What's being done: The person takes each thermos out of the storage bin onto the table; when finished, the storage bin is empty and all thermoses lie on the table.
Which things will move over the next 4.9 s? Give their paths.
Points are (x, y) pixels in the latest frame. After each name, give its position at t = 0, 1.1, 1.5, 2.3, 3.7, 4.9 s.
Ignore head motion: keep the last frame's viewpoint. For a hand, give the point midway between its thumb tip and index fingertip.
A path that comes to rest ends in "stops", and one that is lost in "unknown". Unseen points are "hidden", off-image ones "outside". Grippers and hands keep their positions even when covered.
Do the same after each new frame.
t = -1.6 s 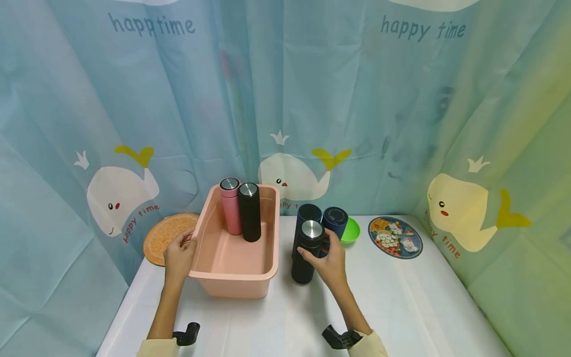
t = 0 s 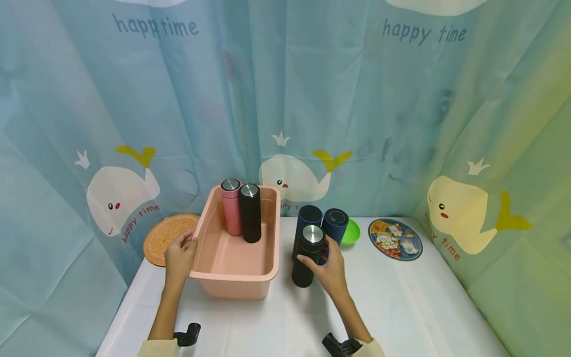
right hand: (321, 246) (325, 239) (327, 237) (319, 214) (269, 208) (263, 196)

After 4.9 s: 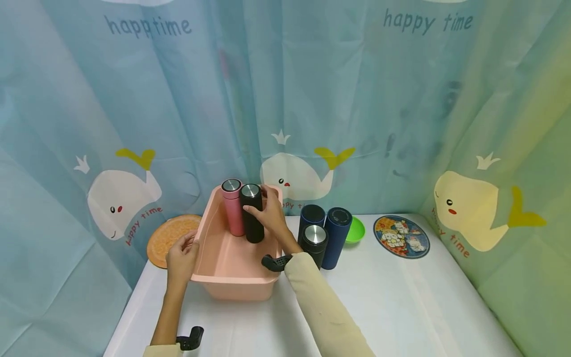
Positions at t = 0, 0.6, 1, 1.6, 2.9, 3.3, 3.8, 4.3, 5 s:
right hand: (264, 196) (262, 194) (261, 196) (263, 199) (260, 202) (261, 204) (254, 203) (254, 201) (255, 190)

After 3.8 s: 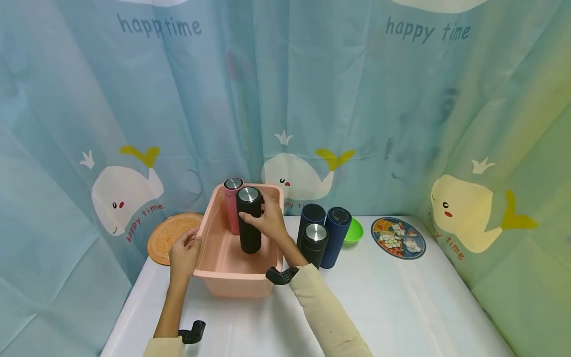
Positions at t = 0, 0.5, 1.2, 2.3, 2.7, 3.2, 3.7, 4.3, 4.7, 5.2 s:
black thermos with steel top: (250, 219) (249, 217) (253, 209) (294, 234) (315, 246) (339, 254) (350, 255) (343, 255) (338, 256) (336, 256)
right hand: (256, 201) (257, 199) (260, 187) (306, 212) (328, 226) (355, 233) (366, 237) (360, 239) (355, 241) (353, 241)

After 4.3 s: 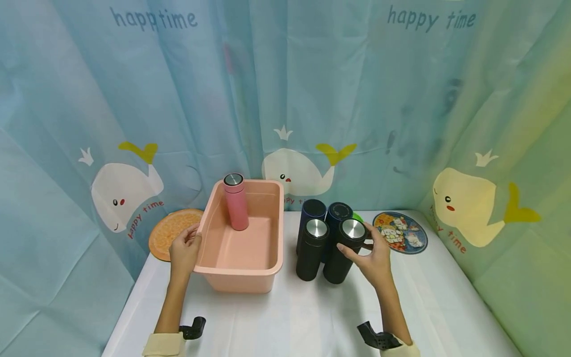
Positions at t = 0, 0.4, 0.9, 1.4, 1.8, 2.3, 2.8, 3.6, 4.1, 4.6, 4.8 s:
right hand: (361, 235) (356, 237) (354, 238) (354, 238) (355, 239) (353, 241) (355, 240) (365, 233) (367, 221) (349, 205) (335, 203)

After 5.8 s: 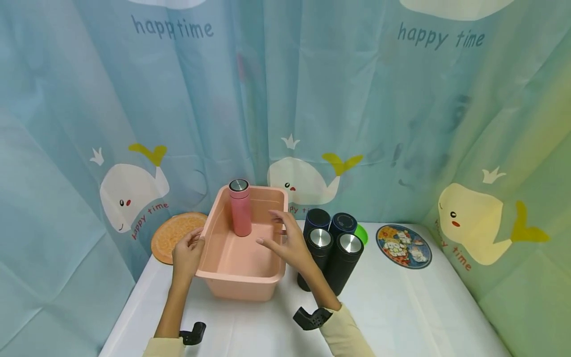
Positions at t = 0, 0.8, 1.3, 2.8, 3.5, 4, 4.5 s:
right hand: (275, 225) (264, 206) (258, 199) (252, 195) (252, 195) (250, 197) (250, 192)

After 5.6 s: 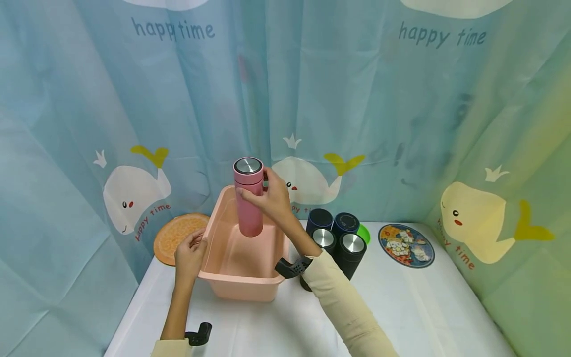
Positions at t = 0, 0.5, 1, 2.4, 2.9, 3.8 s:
pink thermos: (250, 197) (261, 204) (288, 214) (321, 280) stops
right hand: (258, 180) (272, 186) (301, 197) (335, 270) (333, 274) (334, 275)

